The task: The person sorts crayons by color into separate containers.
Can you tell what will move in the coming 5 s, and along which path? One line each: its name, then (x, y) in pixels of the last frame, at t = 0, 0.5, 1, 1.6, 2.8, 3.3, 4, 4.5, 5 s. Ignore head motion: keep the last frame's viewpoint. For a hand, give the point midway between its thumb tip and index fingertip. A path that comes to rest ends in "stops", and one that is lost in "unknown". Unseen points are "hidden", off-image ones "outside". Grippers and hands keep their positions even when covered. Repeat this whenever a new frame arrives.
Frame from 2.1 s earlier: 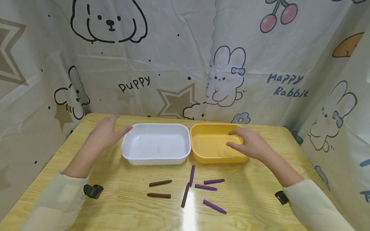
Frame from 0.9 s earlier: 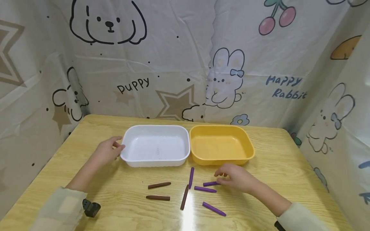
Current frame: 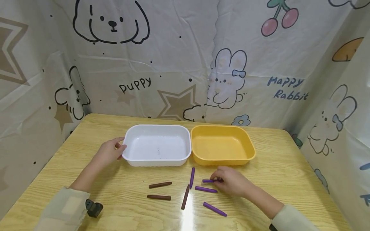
purple crayon: (212, 181) (209, 173) (204, 163) (192, 154) (169, 152) (166, 151) (163, 153) stops
right hand: (212, 180) (209, 173) (204, 163) (192, 155) (171, 152) (167, 151) (164, 153) stops

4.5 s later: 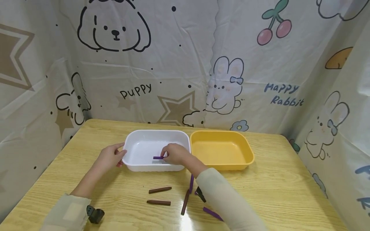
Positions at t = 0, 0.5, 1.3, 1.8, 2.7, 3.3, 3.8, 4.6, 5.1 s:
purple crayon: (197, 193) (197, 193) (197, 193) (197, 193) (197, 193) (197, 193) (197, 193) (207, 194) (207, 195)
right hand: (163, 157) (163, 159) (164, 159) (164, 157) (180, 153) (196, 164) (203, 177) (204, 194) (205, 193)

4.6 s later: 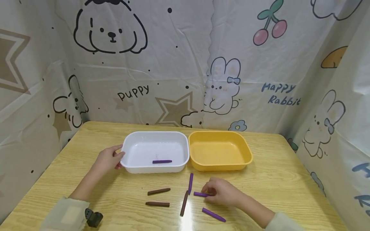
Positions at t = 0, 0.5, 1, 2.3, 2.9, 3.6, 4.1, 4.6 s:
purple crayon: (204, 194) (204, 195) (204, 187) (190, 167) (182, 162) (176, 157) (169, 155) (167, 156)
right hand: (203, 195) (203, 194) (204, 185) (189, 167) (183, 162) (176, 157) (171, 155) (168, 155)

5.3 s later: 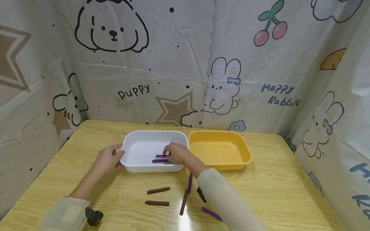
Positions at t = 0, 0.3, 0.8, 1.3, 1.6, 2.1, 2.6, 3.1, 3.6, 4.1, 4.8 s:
right hand: (165, 156) (166, 155) (164, 156) (164, 156) (164, 154) (168, 152) (174, 157) (184, 168) (197, 186) (200, 201) (207, 208)

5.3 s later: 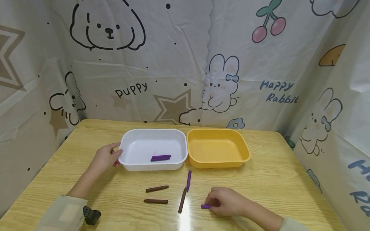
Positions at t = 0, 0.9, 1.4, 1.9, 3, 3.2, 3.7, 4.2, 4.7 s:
purple crayon: (210, 207) (210, 191) (209, 178) (205, 164) (184, 151) (181, 150) (176, 149) (173, 149) (169, 150)
right hand: (207, 206) (206, 190) (205, 178) (202, 165) (182, 152) (179, 150) (174, 150) (171, 150) (167, 150)

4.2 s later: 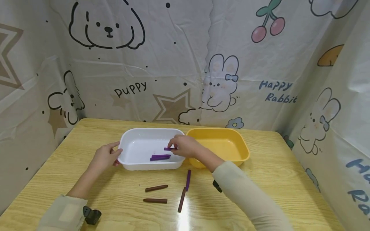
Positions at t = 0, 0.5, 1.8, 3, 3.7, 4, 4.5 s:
purple crayon: (172, 149) (168, 150) (165, 151) (159, 154) stops
right hand: (171, 150) (167, 150) (164, 151) (159, 152) (160, 151) (162, 149) (168, 151)

